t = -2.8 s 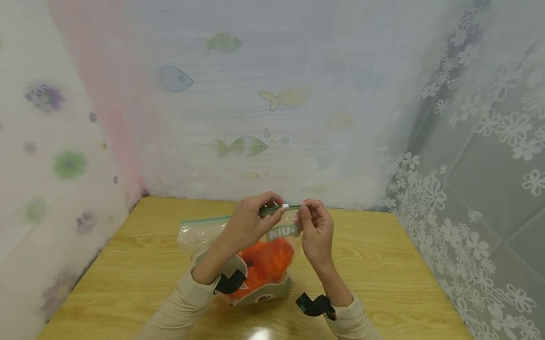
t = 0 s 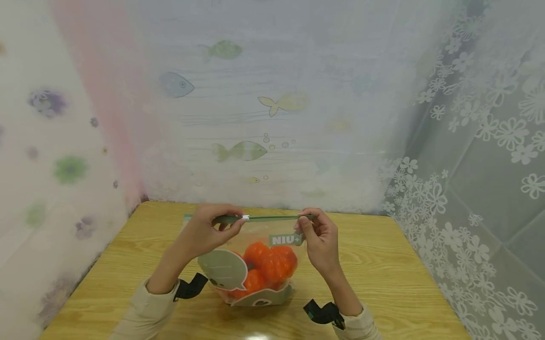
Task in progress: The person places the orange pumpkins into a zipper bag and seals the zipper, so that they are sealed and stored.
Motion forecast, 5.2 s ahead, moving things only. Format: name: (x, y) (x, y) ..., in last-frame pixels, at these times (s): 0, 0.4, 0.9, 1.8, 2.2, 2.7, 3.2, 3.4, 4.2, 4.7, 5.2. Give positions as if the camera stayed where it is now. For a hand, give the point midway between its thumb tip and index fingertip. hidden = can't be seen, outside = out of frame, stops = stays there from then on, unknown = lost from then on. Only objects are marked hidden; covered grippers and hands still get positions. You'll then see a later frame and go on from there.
clear zipper bag of orange pumpkins: (253, 262) (250, 257) (250, 254) (257, 258) (258, 258) (257, 259) (259, 259) (259, 259) (256, 261) (257, 264) (265, 259)
left hand: (243, 223) (238, 218) (226, 214) (214, 213) (214, 212) (208, 213) (207, 211) (205, 211) (195, 214) (198, 203) (220, 196)
right hand: (297, 217) (295, 215) (296, 213) (306, 216) (306, 217) (306, 217) (308, 216) (309, 215) (307, 221) (314, 218) (308, 207)

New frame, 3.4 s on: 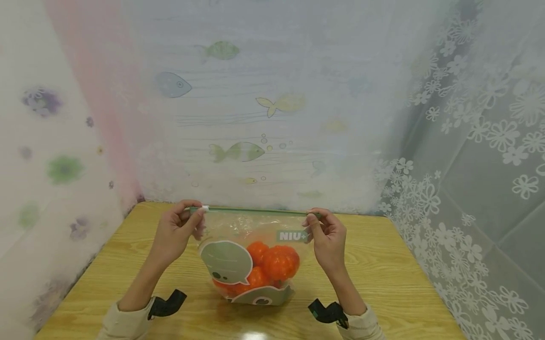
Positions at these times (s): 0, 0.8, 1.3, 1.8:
left hand: (202, 210) (192, 213) (195, 203) (217, 196)

